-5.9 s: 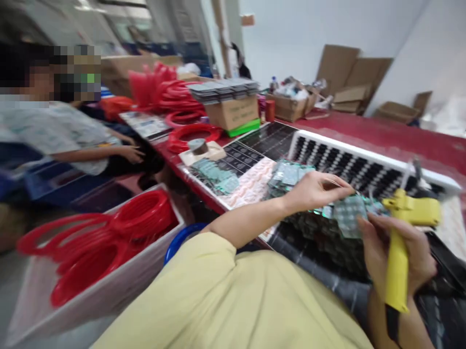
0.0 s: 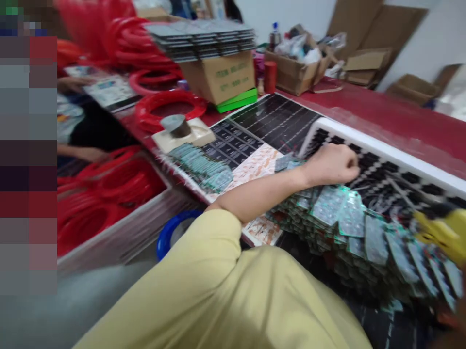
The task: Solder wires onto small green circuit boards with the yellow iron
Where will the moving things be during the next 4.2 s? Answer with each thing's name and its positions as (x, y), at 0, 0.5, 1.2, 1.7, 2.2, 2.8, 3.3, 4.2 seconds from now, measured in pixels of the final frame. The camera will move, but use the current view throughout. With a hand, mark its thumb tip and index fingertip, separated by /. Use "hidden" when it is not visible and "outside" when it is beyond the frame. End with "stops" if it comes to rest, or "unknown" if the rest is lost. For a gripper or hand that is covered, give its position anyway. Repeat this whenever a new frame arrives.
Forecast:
small green circuit board: hidden (219, 182) (233, 171) (438, 241) (447, 242) outside (456, 266) (429, 253)
left hand: (357, 169)/(354, 175) (356, 162)/(356, 168) (231, 170)/(234, 168) (441, 203)/(444, 199) (449, 210)/outside (442, 242)/(442, 236) (426, 229)/(414, 223) (448, 200)/(408, 186)

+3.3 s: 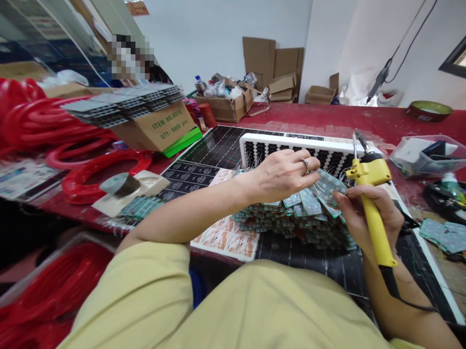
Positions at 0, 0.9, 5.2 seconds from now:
yellow soldering iron: (374, 215) (356, 222) hidden
small green circuit board: (328, 190) (313, 189) (305, 186)
left hand: (310, 178)/(311, 178) (305, 157)/(296, 158) (184, 223)/(182, 219)
right hand: (335, 199)/(349, 197) (321, 205)/(333, 203) unknown

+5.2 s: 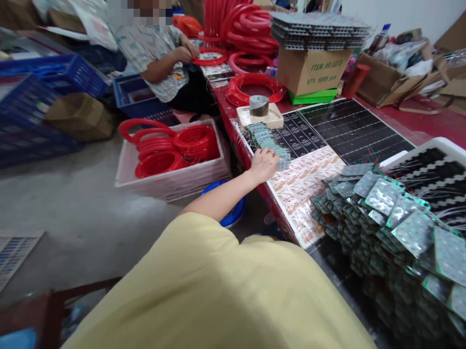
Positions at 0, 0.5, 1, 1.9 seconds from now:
small green circuit board: (281, 160) (417, 220) outside outside
left hand: (278, 167)/(277, 162) (412, 202)/(419, 206) outside outside

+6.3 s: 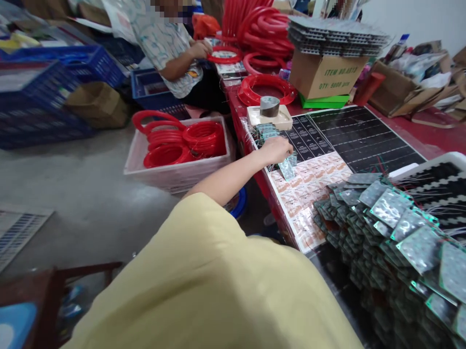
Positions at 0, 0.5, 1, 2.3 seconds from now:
small green circuit board: (287, 168) (288, 170) (402, 230) outside
left hand: (286, 153)/(290, 153) (291, 161)/(292, 161) outside/(454, 206) unknown

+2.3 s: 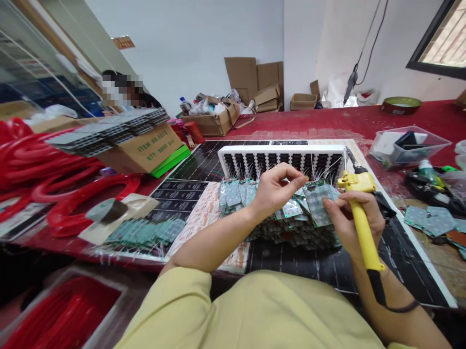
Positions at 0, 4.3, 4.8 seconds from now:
small green circuit board: (319, 205) (276, 191) (276, 191)
left hand: (315, 182)/(302, 187) (220, 201)/(214, 201) (170, 236)/(168, 231)

